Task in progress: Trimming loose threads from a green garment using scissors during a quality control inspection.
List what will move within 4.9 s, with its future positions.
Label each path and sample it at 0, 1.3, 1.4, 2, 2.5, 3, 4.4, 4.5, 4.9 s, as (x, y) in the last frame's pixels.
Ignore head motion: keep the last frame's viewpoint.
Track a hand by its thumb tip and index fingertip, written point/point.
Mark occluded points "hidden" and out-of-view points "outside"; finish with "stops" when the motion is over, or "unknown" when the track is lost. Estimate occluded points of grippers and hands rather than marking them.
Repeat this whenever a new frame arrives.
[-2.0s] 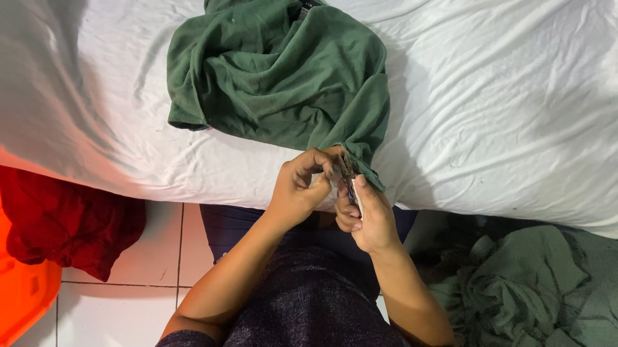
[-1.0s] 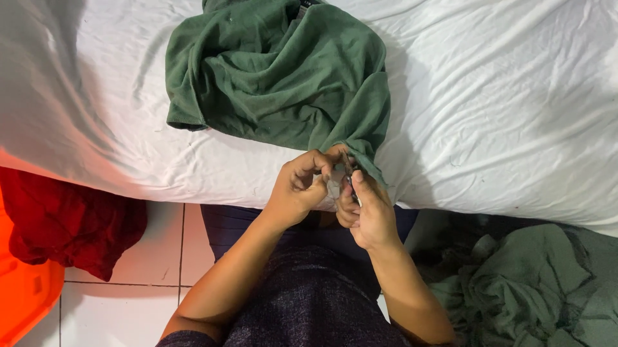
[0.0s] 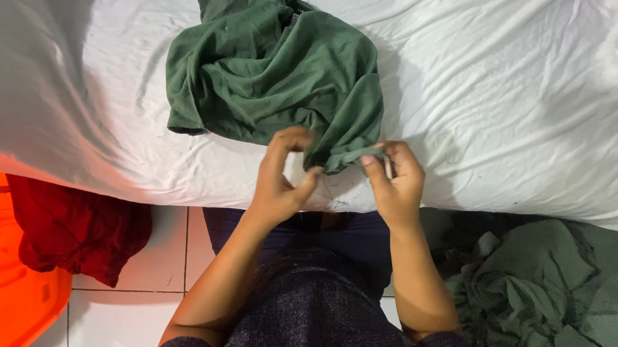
green shirt with hang tag: (278, 82) (267, 78) (266, 78) (392, 24) (312, 87) (317, 90) (328, 82) stops
small thread snips: (387, 164) (389, 129) (378, 107) (406, 93) (433, 79) (392, 131) (373, 125) (363, 116) (401, 132)
left hand: (319, 165)/(309, 144) (244, 153)/(256, 155) (257, 155)/(268, 142) (255, 30)/outside (192, 60)/(211, 71) (190, 81)/(194, 73) (316, 114)/(320, 111) (318, 115)/(314, 116) (317, 159)/(316, 118)
right hand: (367, 153)/(373, 151) (366, 118)/(387, 101) (350, 100)/(380, 76) outside (404, 71)/(412, 88) (370, 131)/(390, 118) (348, 117)/(362, 93) (339, 107)/(349, 83) (366, 132)/(364, 146)

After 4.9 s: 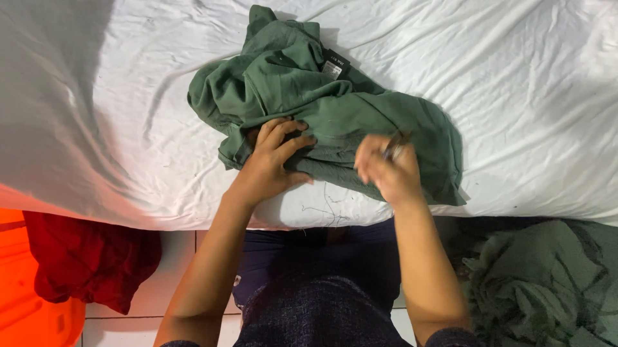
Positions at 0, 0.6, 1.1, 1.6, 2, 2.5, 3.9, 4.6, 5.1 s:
green shirt with hang tag: (321, 108) (313, 106) (317, 113) (337, 111) (314, 127) (300, 119) (297, 119) (287, 115) (286, 115)
small thread snips: (393, 149) (405, 175) (446, 174) (527, 134) (503, 127) (453, 120) (448, 100) (380, 172) (385, 172)
left hand: (315, 179)/(312, 141) (258, 118)/(258, 148) (256, 152)/(259, 114) (237, 94)/(243, 90) (187, 85)/(187, 81) (366, 175)/(348, 144) (332, 165)/(333, 165) (324, 164)/(333, 155) (315, 152)/(319, 152)
right hand: (360, 151)/(359, 164) (380, 163)/(391, 163) (426, 167)/(434, 163) (486, 120)/(490, 123) (466, 132)/(467, 115) (424, 136)/(430, 114) (418, 95)/(418, 93) (355, 160)/(353, 162) (354, 160)/(366, 149)

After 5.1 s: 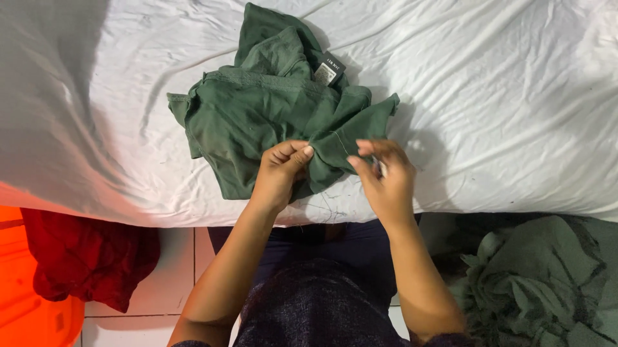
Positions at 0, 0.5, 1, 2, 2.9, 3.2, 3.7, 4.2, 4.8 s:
green shirt with hang tag: (282, 111) (285, 110) (282, 112) (303, 113) (303, 122) (305, 120) (328, 133) (485, 91) (601, 0)
small thread snips: (380, 167) (418, 156) (411, 155) (451, 82) (359, 137) (350, 138) (447, 134) (568, 129) (611, 83)
left hand: (311, 148)/(315, 148) (315, 155)/(311, 149) (316, 157)/(316, 153) (225, 68)/(219, 57) (273, 96)/(273, 69) (308, 133)/(303, 103) (292, 110)/(304, 122) (293, 123)/(305, 131) (325, 131)/(333, 132)
right hand: (349, 155)/(361, 144) (384, 168)/(396, 180) (383, 150)/(378, 163) (426, 78)/(429, 77) (326, 148)/(336, 109) (320, 142)/(333, 113) (330, 175)/(360, 125) (523, 107)/(583, 88) (608, 70)/(590, 61)

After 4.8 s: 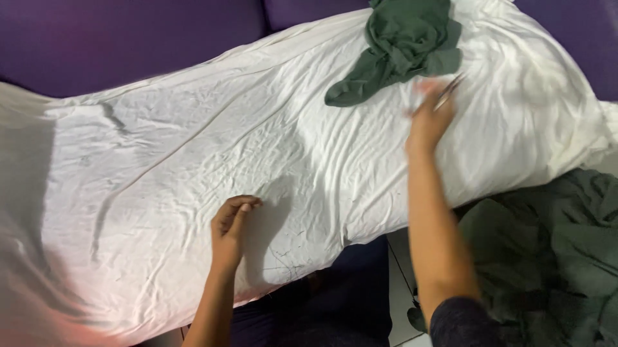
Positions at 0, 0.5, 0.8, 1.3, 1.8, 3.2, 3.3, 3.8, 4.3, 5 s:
green shirt with hang tag: (406, 43) (406, 43) (405, 39) (396, 64) stops
green textured shirt: hidden hidden hidden hidden (483, 246) (303, 221) (276, 226) (156, 188) (229, 201) (223, 201)
small thread snips: (445, 94) (360, 131) (361, 90) (427, 129) (486, 244) (385, 260) (393, 249) (335, 140) (356, 223) (342, 141)
left hand: (246, 202)/(255, 200) (256, 200)/(264, 198) (260, 201)/(268, 201) (257, 197)/(264, 197) (322, 214)/(328, 211) (244, 182)/(253, 173) (217, 184)/(224, 175) (138, 199)/(126, 187) (196, 240)/(145, 221) (123, 230)/(99, 233)
right hand: (438, 87)/(424, 84) (352, 137)/(362, 123) (354, 97)/(359, 93) (421, 119)/(418, 119) (467, 237)/(502, 231) (375, 250)/(378, 239) (373, 235)/(380, 236) (316, 159)/(299, 97) (347, 221)/(353, 221) (313, 140)/(323, 143)

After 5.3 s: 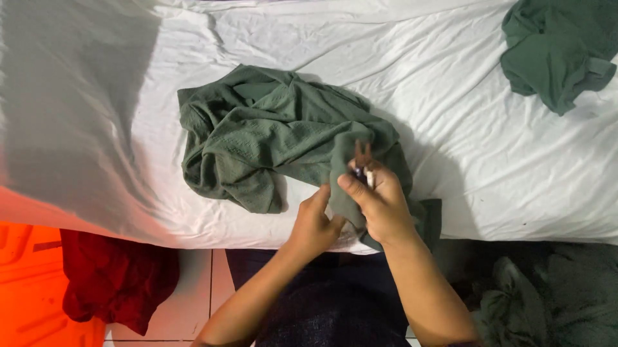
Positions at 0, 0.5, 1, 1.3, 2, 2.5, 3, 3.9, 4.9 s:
green textured shirt: (295, 145) (286, 148) (297, 154) (297, 154) (302, 154) (288, 160) (367, 139) (293, 157) (309, 146)
small thread snips: (364, 169) (348, 200) (449, 147) (441, 142) (410, 142) (375, 142) (594, 177) hidden hidden
left hand: (340, 216)/(339, 195) (276, 161)/(268, 140) (227, 149)/(241, 154) (222, 151)/(238, 158) (301, 212)/(311, 197) (337, 257)/(348, 242) (355, 212)/(357, 205) (287, 216)/(294, 209) (294, 232)/(311, 222)
right hand: (339, 175)/(350, 171) (333, 207)/(340, 192) (426, 147)/(433, 147) (441, 150)/(447, 147) (343, 161)/(340, 160) (365, 129)/(391, 104) (574, 146)/outside (297, 220)/(292, 203) (323, 209)/(328, 204)

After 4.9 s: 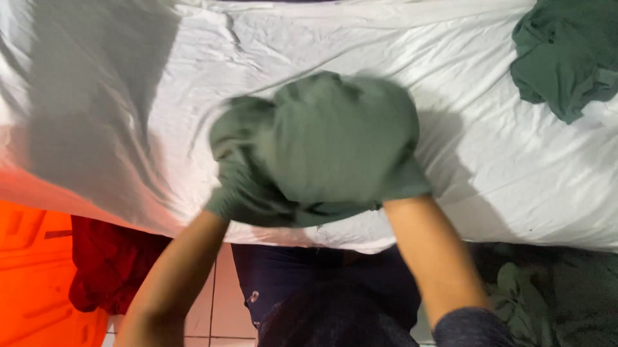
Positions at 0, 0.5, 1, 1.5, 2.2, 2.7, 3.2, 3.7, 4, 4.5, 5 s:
green textured shirt: (319, 149) (306, 211) (295, 159) (301, 163) (297, 172) (296, 167) (315, 160) (314, 153) (318, 163) (296, 170) (304, 171)
small thread snips: hidden (371, 213) (400, 176) (419, 136) (381, 153) (429, 148) (486, 142) (473, 135) (465, 130) (423, 143) (457, 145)
left hand: (305, 232)/(321, 223) (263, 242)/(287, 234) (196, 100)/(178, 93) (300, 148)/(294, 149) (276, 140)/(293, 141) (255, 124)/(285, 121) (247, 122)/(259, 108) (216, 97)/(233, 89) (241, 100)/(241, 91) (374, 178)/(361, 155) (359, 175)/(364, 172)
right hand: (332, 211)/(336, 207) (364, 236)/(381, 234) (373, 133)/(379, 142) (395, 117)/(399, 120) (357, 136)/(360, 139) (306, 180)/(300, 167) (436, 123)/(455, 128) (428, 136)/(439, 130) (441, 117)/(439, 121) (397, 129)/(395, 133) (415, 134)/(429, 135)

